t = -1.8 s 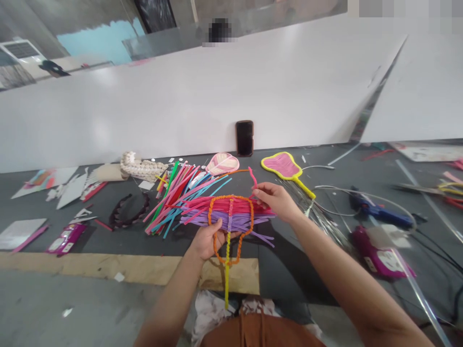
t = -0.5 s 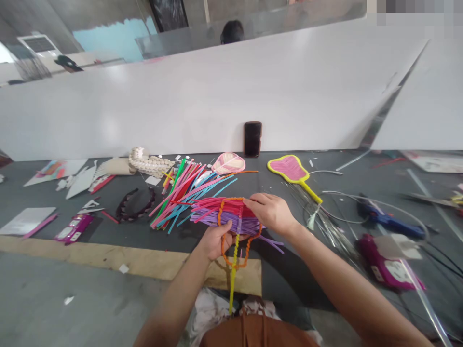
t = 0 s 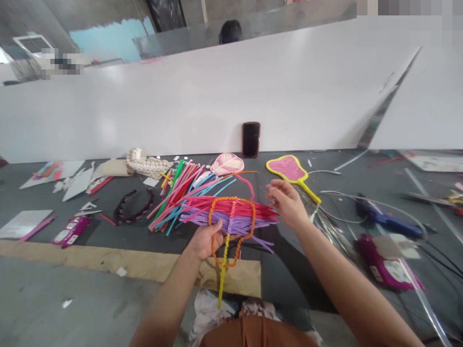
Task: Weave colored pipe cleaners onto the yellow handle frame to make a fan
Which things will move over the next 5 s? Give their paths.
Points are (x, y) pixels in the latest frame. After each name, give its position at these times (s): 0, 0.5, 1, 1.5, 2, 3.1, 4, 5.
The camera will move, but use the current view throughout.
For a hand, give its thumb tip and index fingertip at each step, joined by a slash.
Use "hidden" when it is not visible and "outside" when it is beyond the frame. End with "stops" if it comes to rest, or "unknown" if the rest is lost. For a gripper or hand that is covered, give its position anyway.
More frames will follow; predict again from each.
pipe cleaner fan with orange frame and yellow handle: (229, 224) (231, 226) (232, 228) (236, 232) (236, 233) (193, 203) (235, 202) (249, 228)
left hand: (225, 220)/(231, 214) (226, 223)/(233, 211) (227, 225)/(233, 219) (232, 228)/(238, 217) (231, 229)/(237, 217) (189, 202)/(194, 189) (240, 214)/(238, 197) (246, 240)/(252, 227)
right hand: (271, 187)/(274, 185) (243, 212)/(240, 202) (256, 214)/(252, 215) (252, 212)/(245, 206) (251, 214)/(243, 215) (276, 199)/(274, 197) (233, 236)/(228, 200) (274, 242)/(271, 249)

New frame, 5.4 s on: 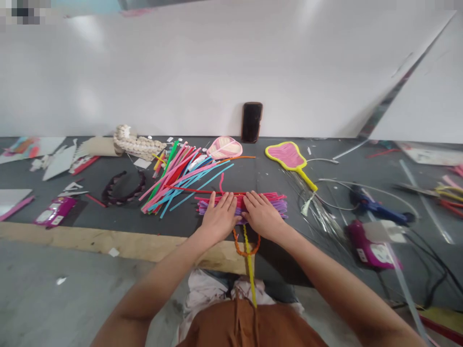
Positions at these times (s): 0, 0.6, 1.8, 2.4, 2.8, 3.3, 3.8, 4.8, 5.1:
left hand: (240, 214)/(240, 197) (236, 215)/(240, 200) (245, 212)/(238, 197) (245, 220)/(238, 197) (246, 219)/(239, 197) (241, 214)/(234, 193) (251, 222)/(245, 197) (262, 216)/(254, 195) (262, 216)/(254, 195)
right hand: (244, 210)/(241, 197) (243, 215)/(244, 197) (242, 214)/(244, 196) (244, 215)/(244, 197) (242, 213)/(240, 196) (241, 214)/(241, 196) (245, 213)/(249, 194) (267, 192)/(263, 191) (266, 190)/(262, 190)

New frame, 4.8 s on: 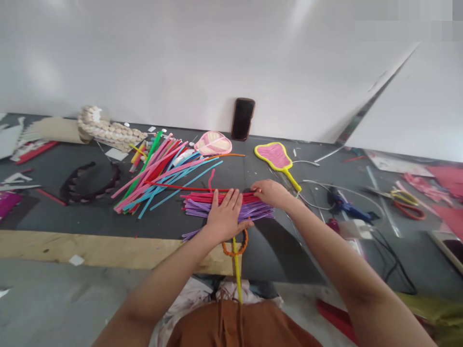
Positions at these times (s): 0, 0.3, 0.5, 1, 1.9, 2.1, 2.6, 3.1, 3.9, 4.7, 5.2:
left hand: (250, 217)/(242, 195) (250, 216)/(242, 195) (251, 217)/(242, 195) (252, 218)/(242, 195) (251, 217)/(243, 195) (252, 218)/(243, 195) (247, 218)/(243, 195) (228, 215)/(223, 195) (224, 215)/(223, 196) (223, 207)/(226, 194) (209, 188)/(210, 173)
right hand: (256, 192)/(251, 191) (255, 190)/(250, 190) (252, 190)/(250, 193) (257, 188)/(258, 189) (260, 191)/(260, 192) (269, 192)/(257, 185) (239, 217)/(243, 192) (244, 209)/(247, 192) (231, 209)/(236, 191) (227, 211)/(233, 192) (226, 211)/(233, 191)

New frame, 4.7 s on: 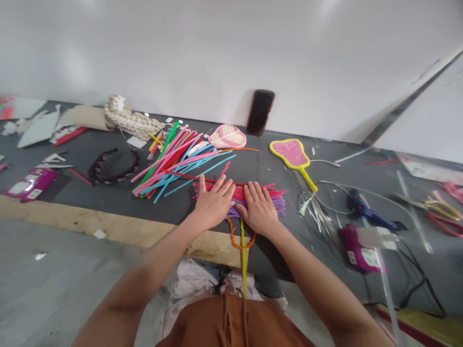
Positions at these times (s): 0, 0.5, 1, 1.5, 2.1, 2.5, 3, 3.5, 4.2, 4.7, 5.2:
pipe cleaner fan with orange frame and yellow handle: (241, 206) (240, 205) (240, 204) (241, 204) (241, 205) (240, 205) (240, 206) (241, 205) (241, 205) (242, 202) (242, 196)
left hand: (233, 199)/(237, 188) (220, 179)/(222, 165) (207, 171)/(211, 163) (222, 186)/(217, 191) (210, 181)/(215, 182) (243, 208)/(234, 190) (236, 213)/(229, 191) (237, 204)/(237, 188) (241, 213)/(240, 189) (241, 207)/(241, 186) (217, 183)/(224, 174)

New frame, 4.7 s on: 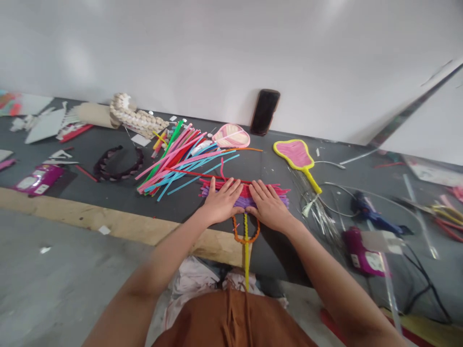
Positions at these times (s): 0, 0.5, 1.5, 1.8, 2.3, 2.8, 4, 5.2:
pipe cleaner fan with orange frame and yellow handle: (245, 201) (245, 195) (247, 194) (244, 196) (241, 157) (232, 150) (260, 198) (260, 197)
red pipe cleaner: (210, 176) (210, 176) (210, 176) (210, 176) (210, 176) (210, 176) (198, 173) hidden
left hand: (244, 207)/(244, 185) (220, 182)/(227, 173) (250, 252)/(253, 233) (248, 229)/(248, 227) (207, 186)/(204, 189) (194, 173)/(191, 175) (190, 178)/(193, 172) (174, 180)/(174, 184)
right hand: (246, 206)/(249, 185) (255, 192)/(252, 177) (264, 230)/(254, 216) (278, 221)/(267, 213) (261, 216)/(250, 210) (265, 222)/(251, 215) (248, 194)/(252, 180) (258, 196)/(256, 183)

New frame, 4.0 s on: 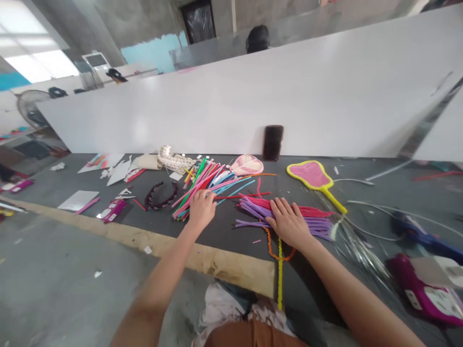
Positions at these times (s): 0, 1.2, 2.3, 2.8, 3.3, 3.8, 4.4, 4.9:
pipe cleaner fan with orange frame and yellow handle: (280, 220) (280, 219) (262, 220) (262, 220) (262, 220) (263, 218) (267, 221) (269, 222)
light blue pipe cleaner: (235, 192) (235, 192) (235, 192) (235, 192) (228, 191) (260, 209) (301, 230) (309, 238)
left hand: (215, 202)/(217, 197) (202, 204)/(202, 208) (209, 190)/(209, 194) (201, 191)/(200, 186) (206, 183)/(210, 183) (266, 211)/(266, 210) (260, 223)/(259, 224) (261, 225)/(261, 226)
right hand: (268, 216)/(270, 202) (278, 217)/(276, 205) (271, 210)/(264, 196) (292, 205)/(285, 196) (302, 202)/(292, 195) (287, 217)/(276, 209) (291, 225)/(290, 229) (280, 229)/(282, 234)

